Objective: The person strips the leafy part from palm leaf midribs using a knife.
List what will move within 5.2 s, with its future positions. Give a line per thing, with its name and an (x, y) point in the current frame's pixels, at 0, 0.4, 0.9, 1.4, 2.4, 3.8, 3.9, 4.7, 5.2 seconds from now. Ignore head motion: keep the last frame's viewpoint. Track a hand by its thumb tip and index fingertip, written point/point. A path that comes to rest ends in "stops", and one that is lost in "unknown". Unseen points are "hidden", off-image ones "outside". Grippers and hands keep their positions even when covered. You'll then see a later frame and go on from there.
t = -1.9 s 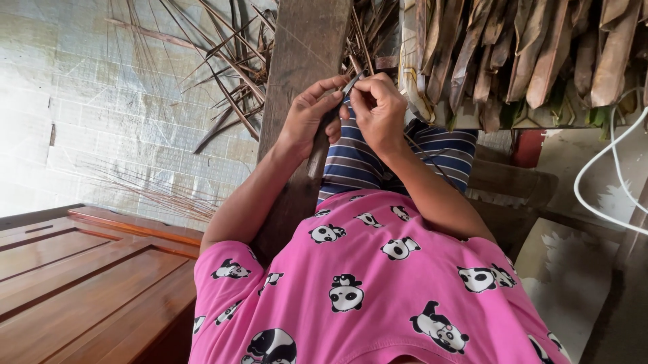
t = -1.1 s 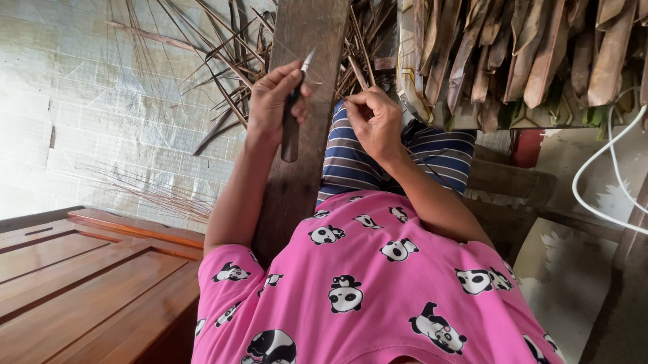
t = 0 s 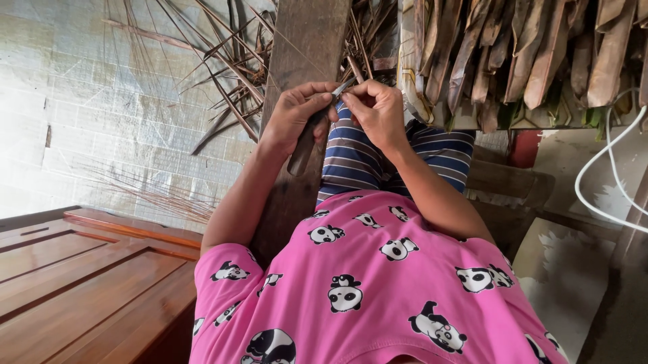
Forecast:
small knife with dark handle: (318, 121) (309, 117) (274, 100) (289, 110) (276, 100) (277, 101) (262, 95) (322, 127) (276, 100)
thin palm leaf midrib: (309, 63) (308, 66) (298, 74) (316, 60) (303, 81) (306, 83) (305, 79) (319, 65) (307, 80)
left hand: (326, 96)/(331, 86) (318, 91)/(323, 82) (274, 68)/(282, 59) (286, 72)/(295, 50) (277, 69)/(283, 59) (280, 70)/(284, 59) (260, 60)/(267, 48) (334, 102)/(340, 92) (276, 68)/(281, 60)
right hand: (345, 98)/(344, 95) (346, 103)/(345, 101) (352, 116)/(352, 118) (357, 108)/(357, 107) (361, 118)/(359, 116) (363, 119)/(361, 120) (363, 122)/(360, 122) (354, 103)/(351, 108) (361, 112)/(358, 119)

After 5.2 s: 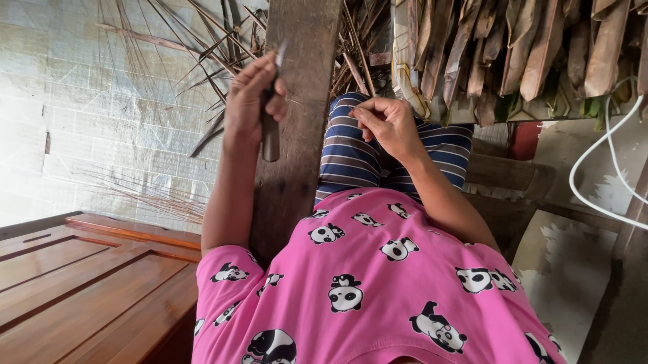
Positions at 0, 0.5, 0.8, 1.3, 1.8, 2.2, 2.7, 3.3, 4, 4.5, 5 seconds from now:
small knife with dark handle: (270, 99) (313, 128) (311, 123) (245, 89) (318, 127) (279, 108) (300, 123) (263, 94) (326, 129) (334, 103) (325, 110)
thin palm leaf midrib: (301, 78) (312, 58) (312, 63) (300, 69) (310, 66) (307, 75) (308, 66) (309, 85) (318, 66) (329, 32) (313, 50)
left hand: (270, 67)/(275, 59) (325, 98)/(337, 81) (323, 98)/(335, 92) (238, 54)/(243, 33) (326, 105)/(335, 88) (285, 76)/(290, 65) (307, 91)/(315, 75) (258, 67)/(261, 58) (332, 105)/(341, 95) (343, 82)/(348, 77) (331, 90)/(338, 80)
right hand: (356, 110)/(353, 117) (351, 99)/(343, 101) (351, 103)/(345, 108) (360, 116)/(354, 122) (354, 104)/(351, 110) (357, 113)/(356, 119) (355, 105)/(351, 111) (360, 120)/(355, 117) (354, 104)/(349, 104) (361, 86)/(353, 92) (354, 92)/(349, 94)

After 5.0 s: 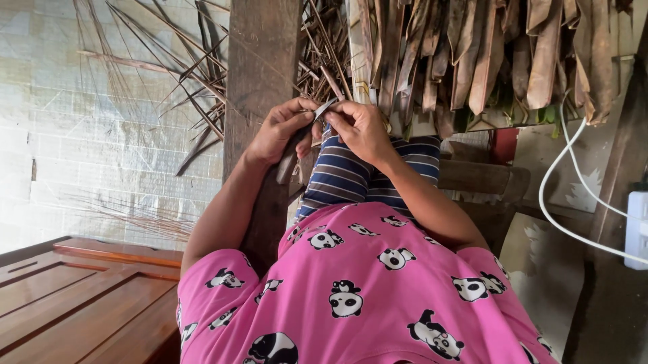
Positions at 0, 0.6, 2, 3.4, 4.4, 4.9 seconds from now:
small knife with dark handle: (303, 133) (303, 133) (304, 139) (302, 124) (302, 130) (292, 125)
thin palm leaf midrib: (287, 79) (284, 65) (304, 72) (304, 81) (292, 70) (291, 75)
left hand: (307, 115)/(313, 105) (308, 112)/(315, 103) (307, 117)/(316, 107) (308, 102)/(311, 96) (313, 109)/(316, 102) (304, 103)/(309, 97)

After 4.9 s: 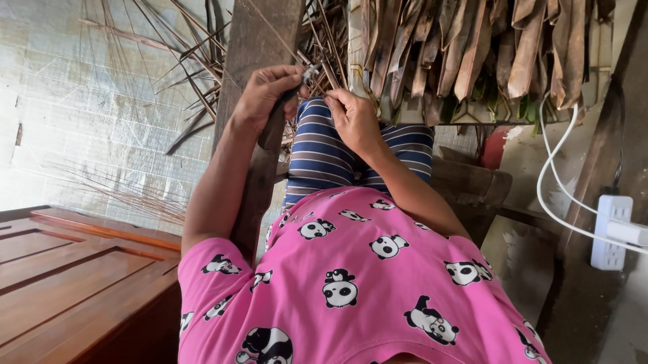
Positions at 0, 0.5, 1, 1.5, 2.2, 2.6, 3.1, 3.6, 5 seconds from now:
small knife with dark handle: (283, 101) (252, 80) (272, 89) (306, 112) (268, 68) (233, 45) (308, 112) (236, 50) (273, 85)
thin palm leaf midrib: (287, 48) (286, 67) (309, 46) (307, 47) (307, 46) (308, 45) (311, 46) (304, 45) (313, 49)
left hand: (297, 79)/(304, 73) (254, 48)/(263, 45) (274, 48)/(283, 33) (320, 88)/(325, 78) (278, 31)/(291, 25) outside/(238, 3) (324, 85)/(336, 77) (237, 9)/(247, 0) (280, 39)/(291, 21)
right hand: (327, 102)/(325, 101) (334, 119)/(331, 117) (336, 95)/(331, 92) (334, 89)/(327, 98) (338, 102)/(332, 97) (344, 103)/(337, 100) (342, 96)/(338, 89) (338, 110)/(333, 108) (343, 98)/(340, 93)

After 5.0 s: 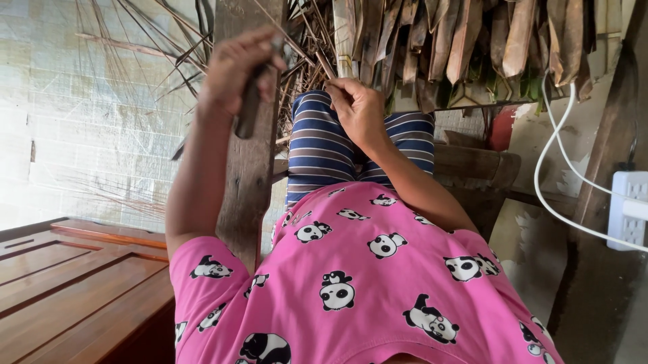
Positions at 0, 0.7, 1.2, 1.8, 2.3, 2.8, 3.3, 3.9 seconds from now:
small knife with dark handle: (256, 83) (269, 91) (217, 52) (286, 110) (220, 60) (278, 111) (260, 84) (213, 49)
thin palm leaf midrib: (292, 42) (285, 43) (284, 44) (288, 47) (275, 47) (277, 49) (281, 41) (279, 36)
left hand: (257, 35)/(267, 16) (279, 57)/(290, 55) (214, 4)/(220, 4) (297, 82)/(307, 76) (215, 15)/outside (290, 82)/(298, 76) (269, 48)/(280, 44) outside
right hand: (327, 90)/(324, 85) (324, 94)/(320, 85) (328, 98)/(322, 91) (317, 93)/(314, 95) (315, 98)/(310, 99) (306, 87)/(303, 95) (310, 86)/(302, 85) (317, 89)/(309, 94)

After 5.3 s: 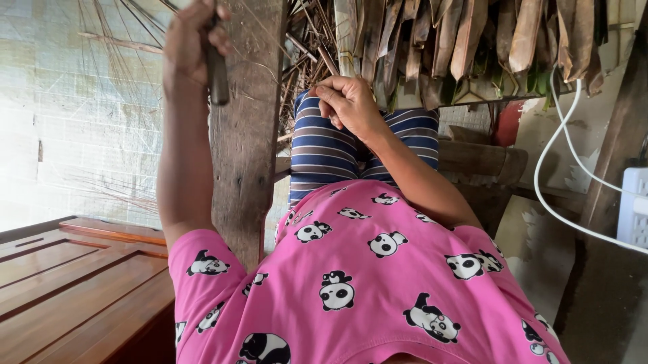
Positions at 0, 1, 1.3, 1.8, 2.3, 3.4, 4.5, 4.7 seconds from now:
small knife with dark handle: (215, 51) (247, 75) (218, 53) (272, 104) (281, 109) (274, 111) (273, 103) (242, 78)
left hand: outside/(211, 1) (259, 35)/(269, 31) (220, 4)/(224, 6) (283, 70)/(296, 58) (289, 79)/(299, 68) (284, 78)/(297, 69) (287, 69)/(297, 66) (248, 39)/(259, 34)

